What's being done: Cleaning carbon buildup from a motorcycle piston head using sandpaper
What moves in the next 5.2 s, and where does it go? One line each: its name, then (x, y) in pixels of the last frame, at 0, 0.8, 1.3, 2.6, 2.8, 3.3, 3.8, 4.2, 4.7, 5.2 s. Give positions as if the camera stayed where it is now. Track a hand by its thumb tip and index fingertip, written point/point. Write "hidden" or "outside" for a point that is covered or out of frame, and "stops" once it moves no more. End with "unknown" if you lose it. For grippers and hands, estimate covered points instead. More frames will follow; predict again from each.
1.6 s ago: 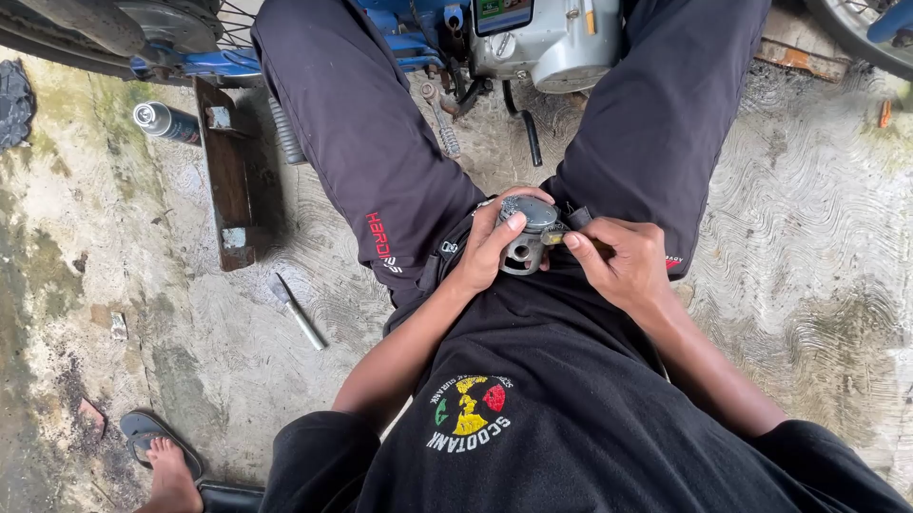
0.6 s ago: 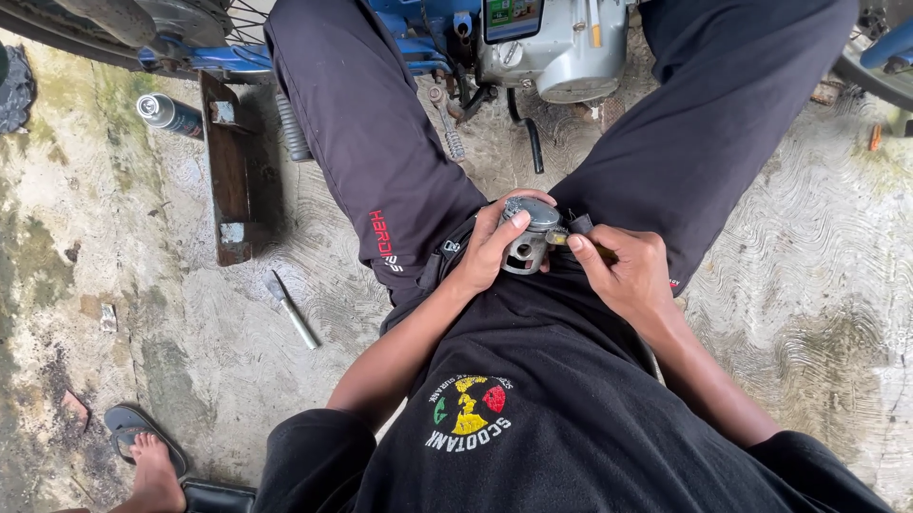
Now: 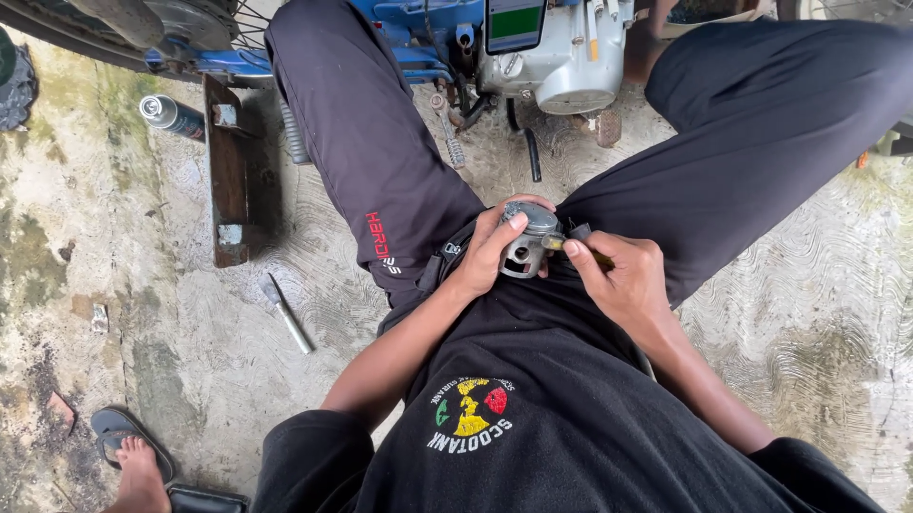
small dark scrubbing tool with yellowish tip: (561, 245) (555, 250) (562, 248) (557, 248) (570, 245) (558, 251) (572, 247) (575, 244) (570, 243) (582, 236)
left hand: (523, 216)/(552, 209) (531, 220)/(558, 212) (531, 218)/(558, 210) (531, 216)/(559, 206) (534, 214)/(563, 203) (535, 218)/(562, 208) (536, 218)/(566, 208) stops
right hand: (571, 238)/(589, 273) (563, 239)/(579, 267) (569, 239)/(584, 266) (568, 237)/(577, 262) (580, 237)/(589, 264) (569, 243)/(578, 268) (581, 239)/(592, 265) (583, 238)/(596, 261) (579, 237)/(592, 263) (594, 227)/(598, 253)

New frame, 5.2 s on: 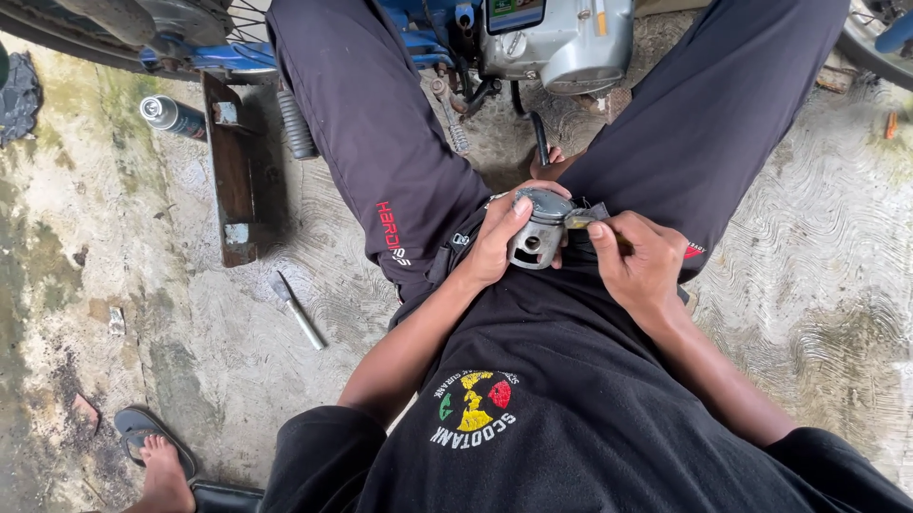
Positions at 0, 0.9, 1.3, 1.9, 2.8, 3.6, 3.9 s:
small dark scrubbing tool with yellowish tip: (582, 222) (575, 228) (578, 229) (579, 235) (569, 235) stops
right hand: (594, 213)/(599, 239) (585, 217)/(597, 244) (586, 220)/(596, 246) (589, 225)/(597, 246) (577, 226)/(585, 248) stops

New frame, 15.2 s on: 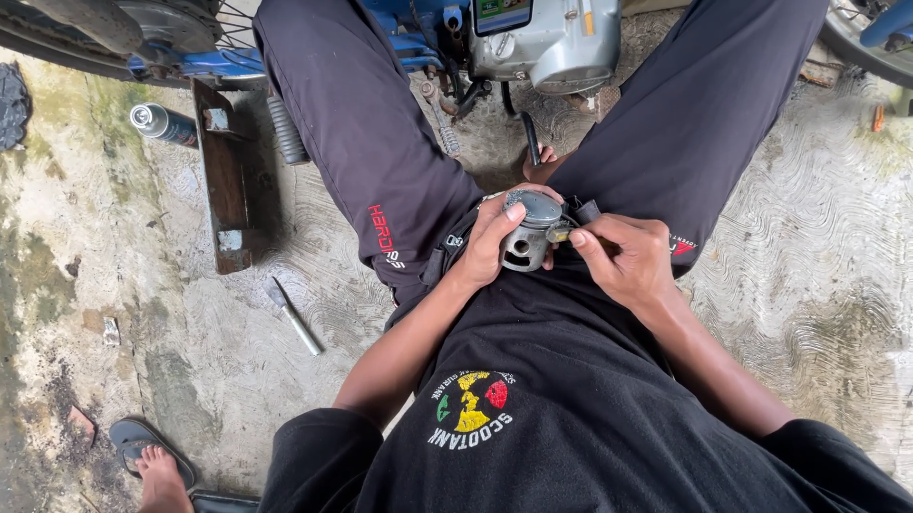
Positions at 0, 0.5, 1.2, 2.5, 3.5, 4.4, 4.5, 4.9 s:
small dark scrubbing tool with yellowish tip: (566, 235) (558, 242) (562, 241) (562, 240) (562, 235) (548, 257) (558, 243) (567, 233)
right hand: (573, 226)/(580, 248) (568, 232)/(576, 254) (569, 231)/(576, 253) (567, 231)/(575, 253) (569, 226)/(581, 250) (555, 246)/(564, 265) (567, 237)/(576, 256) (577, 225)/(582, 247)

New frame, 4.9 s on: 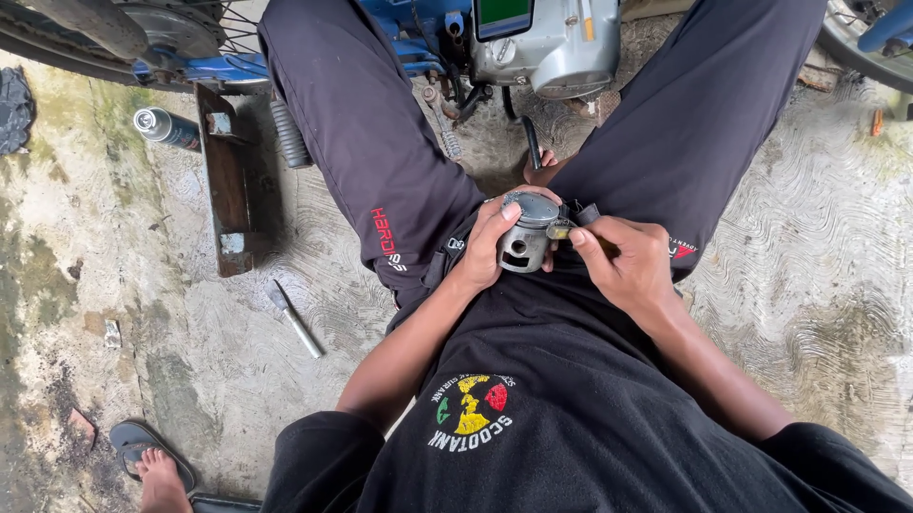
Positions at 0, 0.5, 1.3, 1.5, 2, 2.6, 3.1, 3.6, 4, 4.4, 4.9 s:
small dark scrubbing tool with yellowish tip: (566, 234) (551, 251) (562, 241) (561, 239) (563, 233) (557, 243) (556, 239) (551, 237) (552, 231) (551, 233) (544, 253)
right hand: (576, 226)/(581, 248) (560, 243)/(569, 260) (571, 235)/(580, 254) (568, 234)/(576, 251) (572, 226)/(579, 246) (563, 236)/(576, 254) (565, 235)/(580, 256) (560, 233)/(573, 255) (563, 225)/(577, 250) (560, 229)/(571, 253) (552, 244)/(565, 264)

